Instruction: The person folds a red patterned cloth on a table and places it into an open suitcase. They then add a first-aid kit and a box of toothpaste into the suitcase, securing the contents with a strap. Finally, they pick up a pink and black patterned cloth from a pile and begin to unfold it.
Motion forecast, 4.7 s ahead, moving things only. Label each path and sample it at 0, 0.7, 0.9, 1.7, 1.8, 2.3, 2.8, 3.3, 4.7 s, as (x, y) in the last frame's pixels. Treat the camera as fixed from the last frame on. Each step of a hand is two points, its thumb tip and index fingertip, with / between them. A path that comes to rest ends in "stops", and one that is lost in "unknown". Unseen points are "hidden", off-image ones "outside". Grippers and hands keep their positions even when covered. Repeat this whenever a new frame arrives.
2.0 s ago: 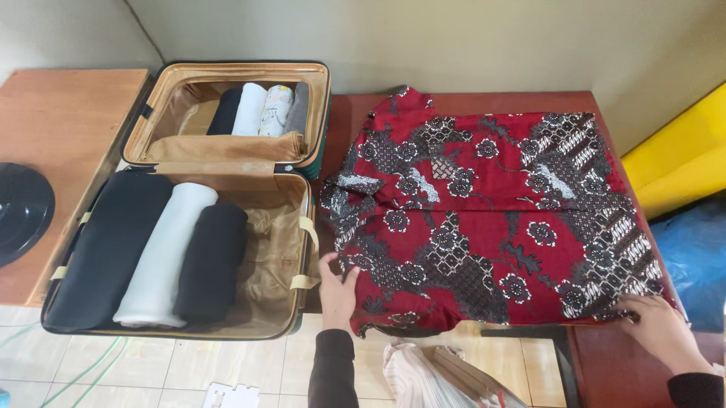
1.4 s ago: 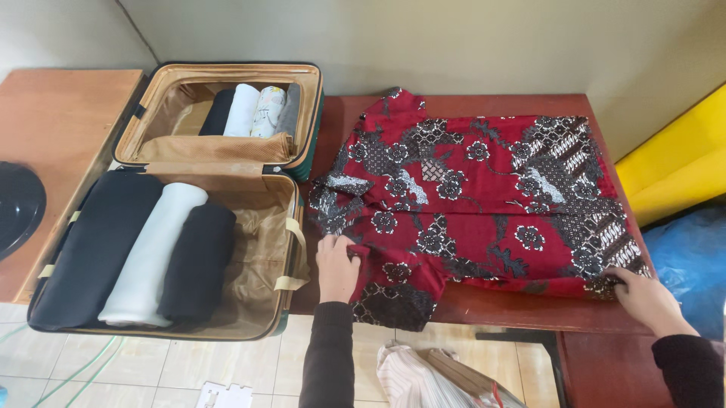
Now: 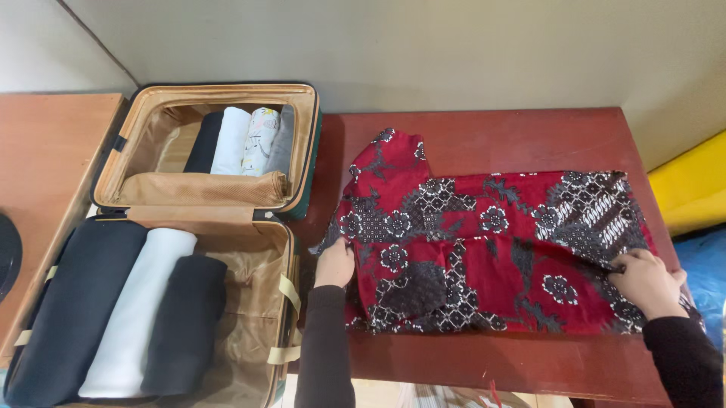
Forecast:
left hand: (348, 248)/(344, 245) (343, 204)/(348, 198) (345, 204)/(346, 198) (372, 240)/(350, 230) (370, 243)/(359, 241) (360, 183)/(353, 167) (332, 251)/(319, 245) (331, 255)/(327, 240) (422, 281)/(413, 249)
right hand: (609, 277)/(612, 261) (630, 214)/(628, 217) (633, 206)/(631, 205) (598, 256)/(625, 241) (598, 256)/(624, 240) (594, 255)/(617, 235) (648, 263)/(667, 270) (647, 273)/(666, 261) (476, 289)/(483, 257)

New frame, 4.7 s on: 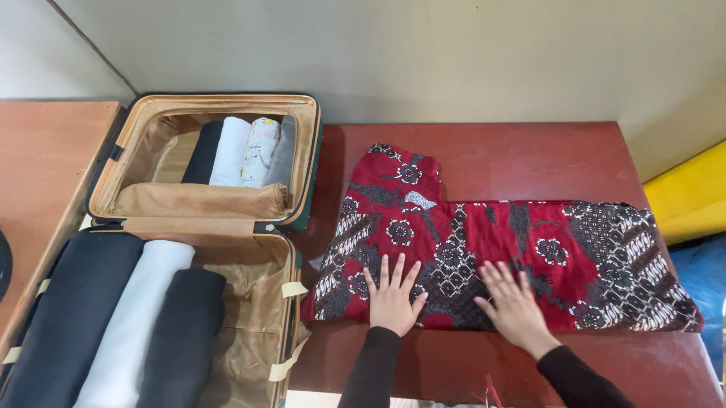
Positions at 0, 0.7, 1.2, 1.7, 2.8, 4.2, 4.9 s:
red patterned batik shirt: (497, 261) (497, 261) (497, 261) (497, 261) (497, 261) (511, 275) (505, 280)
left hand: (427, 293)/(418, 260) (446, 293)/(440, 262) (458, 303)/(446, 268) (385, 265)/(372, 237) (420, 249)/(409, 224) (458, 223)/(460, 218) (462, 224)/(456, 221)
right hand: (481, 300)/(488, 267) (472, 304)/(479, 272) (565, 280)/(586, 256) (603, 286)/(639, 262) (592, 246)/(624, 226) (650, 238)/(634, 222) (627, 227)/(628, 224)

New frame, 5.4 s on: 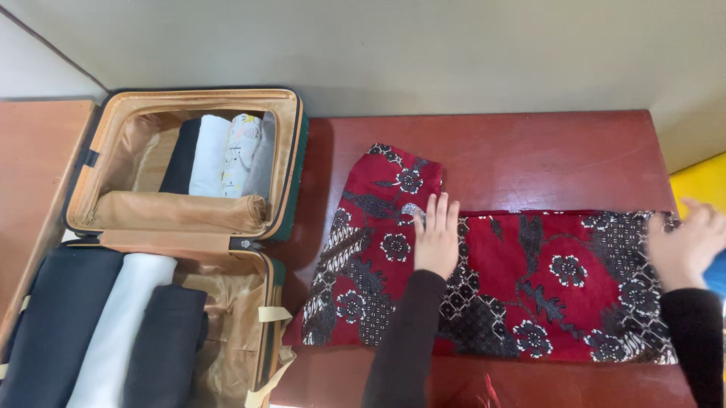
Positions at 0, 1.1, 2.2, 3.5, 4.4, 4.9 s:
left hand: (453, 232)/(455, 208) (493, 317)/(495, 285) (373, 310)/(356, 274) (399, 306)/(380, 273) (441, 312)/(433, 279) (444, 315)/(438, 283)

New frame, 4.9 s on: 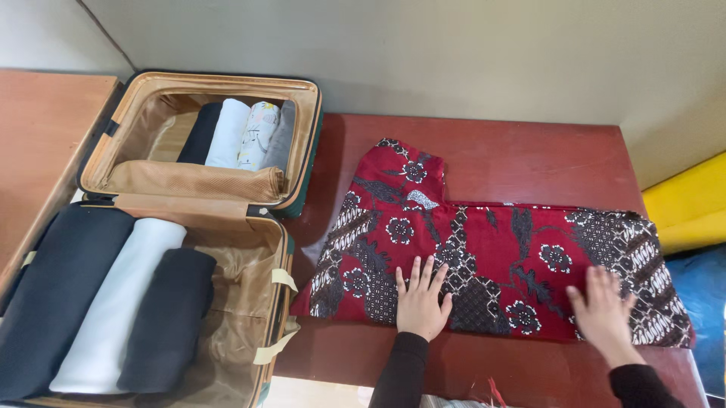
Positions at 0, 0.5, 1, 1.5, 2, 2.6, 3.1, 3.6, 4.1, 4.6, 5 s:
left hand: (448, 294)/(444, 264) (448, 294)/(442, 264) (451, 293)/(444, 261) (439, 269)/(431, 242) (463, 259)/(460, 233) (468, 238)/(463, 213) (464, 236)/(457, 209) (444, 245)/(434, 220) (433, 280)/(429, 253) (391, 273)/(380, 248) (385, 286)/(381, 258)
right hand: (565, 288)/(589, 266) (627, 297)/(652, 274) (621, 290)/(643, 266) (579, 280)/(600, 253) (510, 275)/(519, 244) (498, 247)/(506, 219) (512, 237)/(529, 211) (617, 258)/(647, 244) (602, 298)/(625, 273) (630, 299)/(653, 276) (426, 303)/(432, 273)

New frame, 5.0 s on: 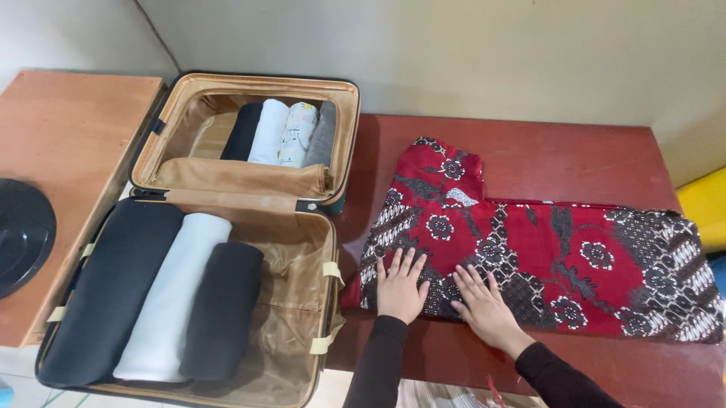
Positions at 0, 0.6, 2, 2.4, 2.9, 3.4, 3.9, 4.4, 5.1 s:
left hand: (428, 282)/(423, 255) (425, 284)/(421, 256) (425, 284)/(420, 255) (426, 284)/(421, 255) (425, 286)/(422, 258) (424, 284)/(420, 256) (418, 281)/(413, 252) (445, 279)/(428, 249) (482, 287)/(466, 253)
right hand: (467, 300)/(471, 270) (467, 289)/(477, 258) (461, 300)/(469, 271) (511, 286)/(535, 266) (556, 286)/(583, 269) (517, 294)/(529, 266) (480, 302)/(484, 272) (557, 292)/(574, 265) (556, 289)/(572, 261)

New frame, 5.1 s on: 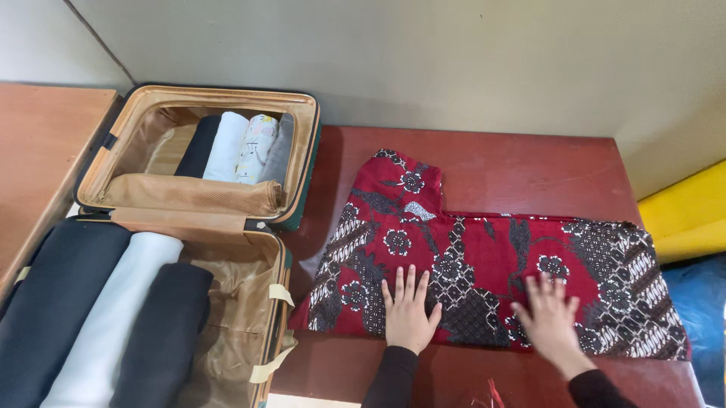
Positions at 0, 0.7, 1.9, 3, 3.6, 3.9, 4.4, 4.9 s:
left hand: (438, 304)/(424, 270) (439, 304)/(426, 270) (430, 284)/(421, 256) (467, 268)/(468, 242) (467, 251)/(463, 226) (414, 245)/(404, 221) (402, 256)/(394, 232) (447, 298)/(446, 270)
right hand: (516, 304)/(533, 275) (612, 288)/(637, 269) (558, 292)/(576, 264) (493, 275)/(500, 247) (482, 261)/(481, 234) (585, 244)/(606, 226) (559, 275)/(575, 251) (515, 314)/(529, 282)

